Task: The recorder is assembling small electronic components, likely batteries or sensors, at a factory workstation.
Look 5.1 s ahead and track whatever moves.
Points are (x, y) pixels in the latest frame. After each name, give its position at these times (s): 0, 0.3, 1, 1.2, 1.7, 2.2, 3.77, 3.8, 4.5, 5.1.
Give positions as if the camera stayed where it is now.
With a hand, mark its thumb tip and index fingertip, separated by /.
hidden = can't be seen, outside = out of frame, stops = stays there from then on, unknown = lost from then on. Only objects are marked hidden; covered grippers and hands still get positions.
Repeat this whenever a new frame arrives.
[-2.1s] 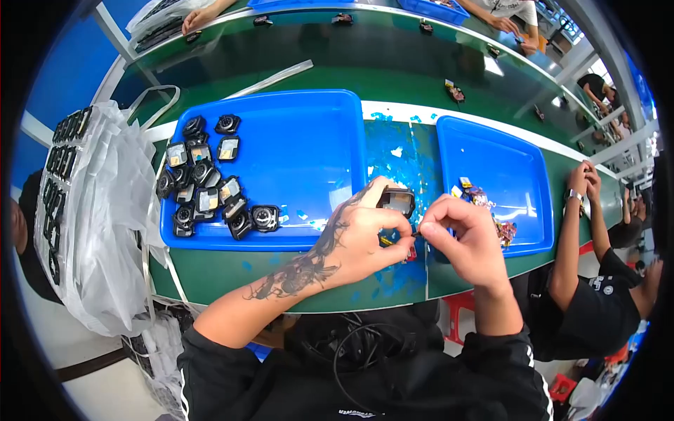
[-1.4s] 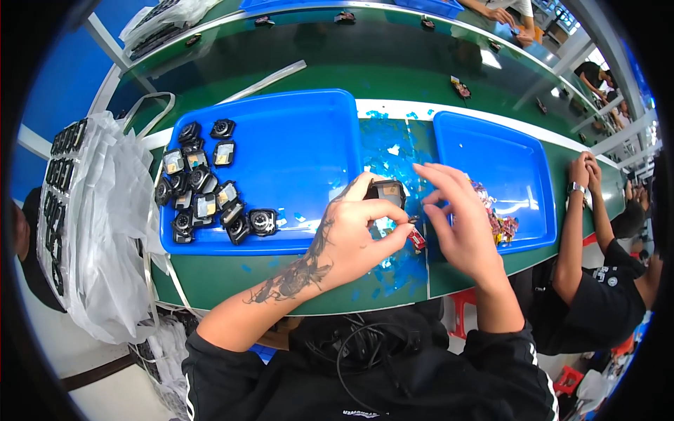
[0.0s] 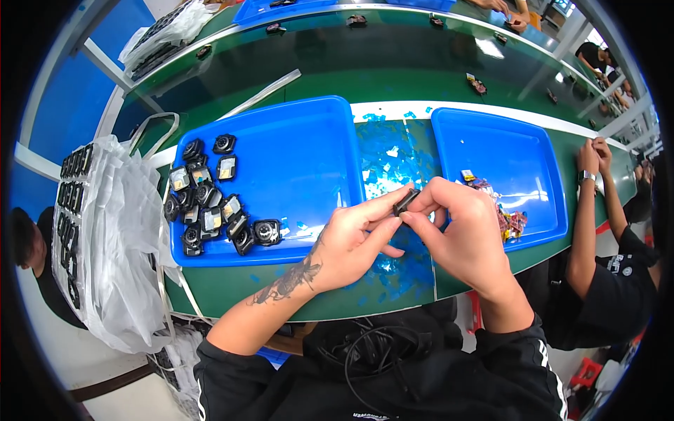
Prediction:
black plastic camera housing: (406, 201) (409, 201) (401, 205) (399, 215) (405, 215) (411, 210) (439, 78) stops
red circuit board with battery: (415, 232) (414, 232) (414, 233) (417, 231) (416, 231) (412, 223) (432, 80) stops
black plastic camera housing: (266, 232) (266, 232) (266, 232) (266, 232) (266, 232) (266, 232) (362, 186) (366, 188) (355, 206) (371, 196)
left hand: (397, 222)/(407, 183) (398, 221)/(410, 187) (394, 230)/(410, 208) (393, 234)/(405, 222) (408, 241)/(411, 236) (407, 240)/(419, 211) (363, 199)/(375, 190) (371, 198)/(386, 188) (370, 200)/(378, 192) (380, 202)/(382, 172)
right hand: (411, 213)/(418, 209) (416, 220)/(434, 209) (425, 230)/(420, 216) (429, 220)/(425, 210) (428, 236)/(431, 222) (424, 228)/(440, 196) (395, 175)/(380, 171) (398, 194)/(383, 185) (523, 218)/(528, 212) (537, 205)/(537, 202)

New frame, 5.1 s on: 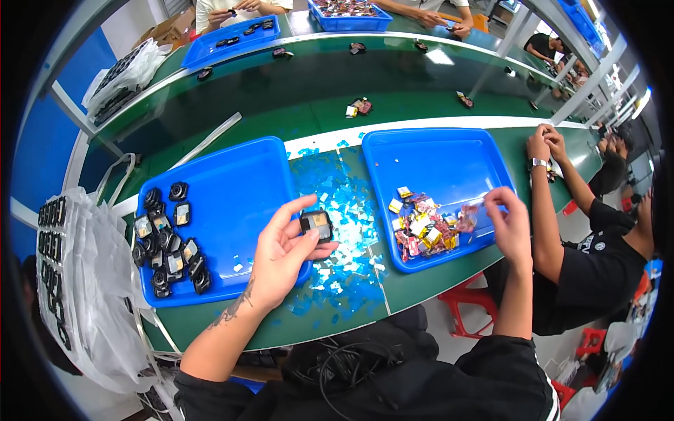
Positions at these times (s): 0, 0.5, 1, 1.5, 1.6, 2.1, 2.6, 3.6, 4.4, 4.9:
black plastic camera housing: (316, 224) (332, 224) (311, 225) (327, 236) (326, 237) (318, 221) (328, 224) (322, 219) (329, 237) (333, 231)
red circuit board with battery: (467, 218) (365, 238) (341, 240) (355, 266) (354, 266) (357, 251) (341, 243) (344, 240) (347, 258) (348, 242)
left hand: (317, 231)/(318, 202) (351, 258)/(354, 240) (336, 238)/(341, 239) (347, 252)/(357, 253) (346, 252)/(356, 252) (324, 233)/(330, 196) (334, 243)/(338, 204) (329, 232)/(333, 196) (337, 261)/(341, 243) (343, 253)/(348, 236)
right hand: (486, 204)/(485, 202) (368, 231)/(370, 226) (376, 224)/(357, 207) (357, 246)/(346, 235) (359, 247)/(347, 233) (365, 241)/(363, 227) (344, 235)/(342, 227) (361, 232)/(368, 203) (362, 253)/(363, 248) (358, 248)/(367, 221)

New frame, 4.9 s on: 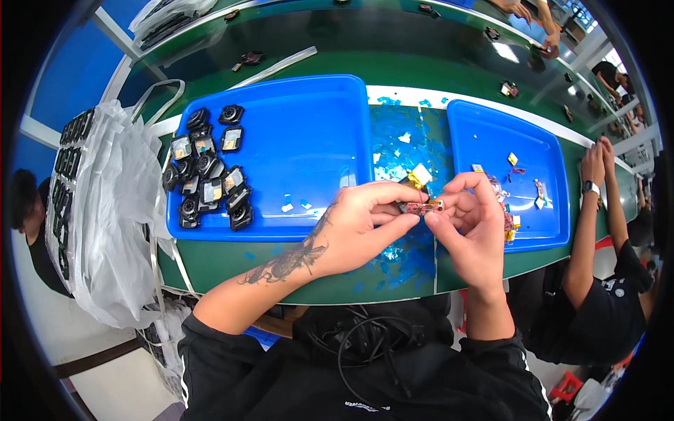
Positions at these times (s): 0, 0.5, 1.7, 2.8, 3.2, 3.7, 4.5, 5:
black plastic camera housing: (413, 192) (405, 191) (393, 109) (468, 68) stops
red circuit board with battery: (423, 207) (421, 207) (393, 116) (467, 61) stops
black plastic camera housing: (240, 217) (240, 217) hidden (387, 164) (393, 162) (394, 180) (394, 168) (419, 174)
red circuit board with battery: (539, 195) (539, 195) hidden (528, 193) (482, 213) (427, 214) (441, 197) (424, 212)
left hand: (413, 218)/(420, 201) (409, 214)/(411, 176) (337, 169)/(331, 121) (375, 146)/(373, 130) (411, 201)/(422, 172) (413, 218)/(415, 202) (402, 186)/(418, 155) (414, 201)/(422, 155)
right hand: (428, 216)/(444, 190) (424, 218)/(441, 189) (413, 113)/(415, 84) (536, 207)/(542, 205) (499, 215)/(497, 201) (429, 203)/(440, 196) (459, 206)/(460, 191) (421, 192)/(425, 184)

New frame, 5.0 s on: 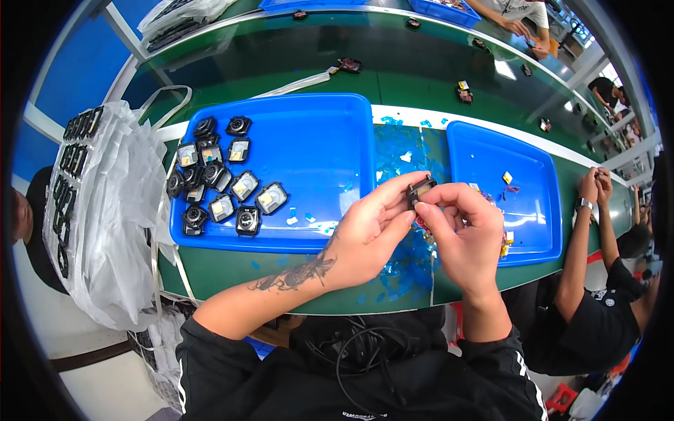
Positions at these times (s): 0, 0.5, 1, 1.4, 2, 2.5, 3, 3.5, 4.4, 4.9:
black plastic camera housing: (421, 193) (433, 197) (427, 190) (424, 212) (424, 210) (424, 214) (448, 78) (480, 94) stops
red circuit board with battery: (424, 227) (436, 238) (431, 222) (438, 235) (426, 227) (416, 233) (441, 82) (472, 93) stops
black plastic camera housing: (272, 198) (272, 198) (272, 198) (272, 198) (272, 198) (272, 198) (275, 196) (321, 163) (385, 201) (379, 209)
red circuit board with battery: hidden hidden hidden hidden hidden hidden hidden hidden (435, 238) (408, 213)
left hand: (416, 218)/(423, 174) (417, 225)/(431, 183) (407, 220)/(430, 194) (409, 231)/(427, 221) (412, 240)/(428, 216) (418, 237)/(425, 178) (273, 203)/(263, 173) (314, 159)/(328, 158) (419, 203)/(429, 195) (411, 220)/(409, 214)
right hand: (422, 209)/(426, 202) (429, 207)/(444, 199) (435, 230)/(437, 221) (443, 228)/(441, 224) (430, 229)/(446, 212) (422, 228)/(439, 197) (445, 88)/(452, 79) (489, 104)/(490, 101) (461, 212)/(460, 204) (434, 234)/(431, 227)

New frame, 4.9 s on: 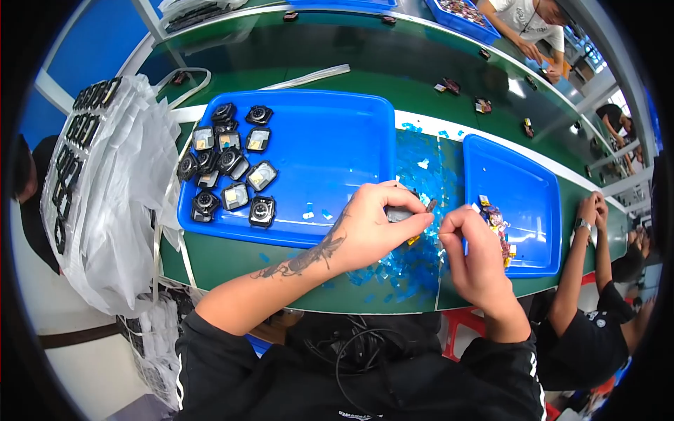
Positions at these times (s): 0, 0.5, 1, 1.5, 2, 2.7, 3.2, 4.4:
black plastic camera housing: (398, 210) (424, 232) (437, 208) (438, 208) (440, 213) (440, 210) (435, 224) (442, 117)
red circuit board with battery: (424, 217) (449, 247) (434, 241) (440, 240) (440, 247) (449, 238) (456, 242) (441, 125)
left hand: (427, 224)/(424, 218) (434, 251)/(450, 234) (420, 227)/(438, 182) (419, 231)/(441, 190) (417, 234)/(441, 197) (421, 228)/(445, 217) (425, 247)/(433, 239) (334, 180)/(326, 150)
right hand: (446, 239)/(445, 233) (447, 243)/(453, 235) (435, 226)/(443, 221) (431, 222)/(437, 219) (428, 225)/(442, 227) (441, 242)/(445, 230) (445, 246)/(456, 234) (447, 126)/(450, 108)

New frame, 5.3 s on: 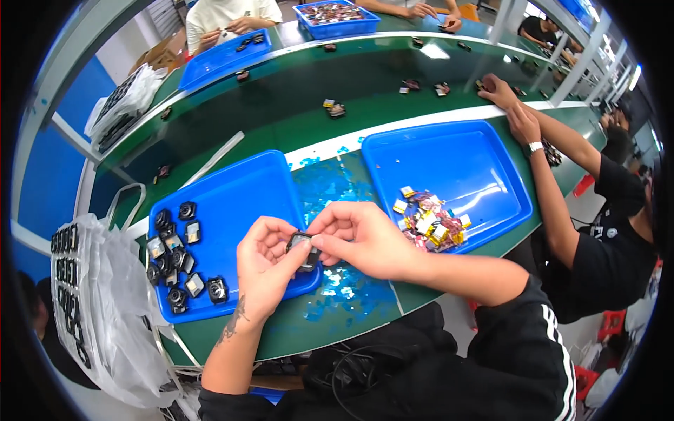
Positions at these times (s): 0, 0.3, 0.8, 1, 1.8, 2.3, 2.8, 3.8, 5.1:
black plastic camera housing: (303, 249) (299, 241) (308, 238) (310, 241) (307, 227) (317, 242) (317, 242) (319, 240) (326, 231)
red circuit board with battery: hidden hidden hidden (419, 174) (428, 186) (354, 259) (356, 259) (356, 259) (347, 256)
left hand: (308, 244)/(296, 226) (304, 237)/(312, 225) (307, 234)/(308, 218) (306, 236)/(309, 221) (317, 238)/(311, 202) (351, 271)/(351, 260) (352, 269)/(347, 257) (346, 256)/(346, 246) (334, 253)/(332, 213)
right hand: (314, 240)/(310, 235) (367, 228)/(370, 221) (422, 200)/(426, 192) (427, 168)/(429, 170) (441, 177)/(436, 172) (359, 252)/(355, 245) (355, 247)/(357, 250) (350, 240)/(344, 234) (340, 241)/(340, 235)

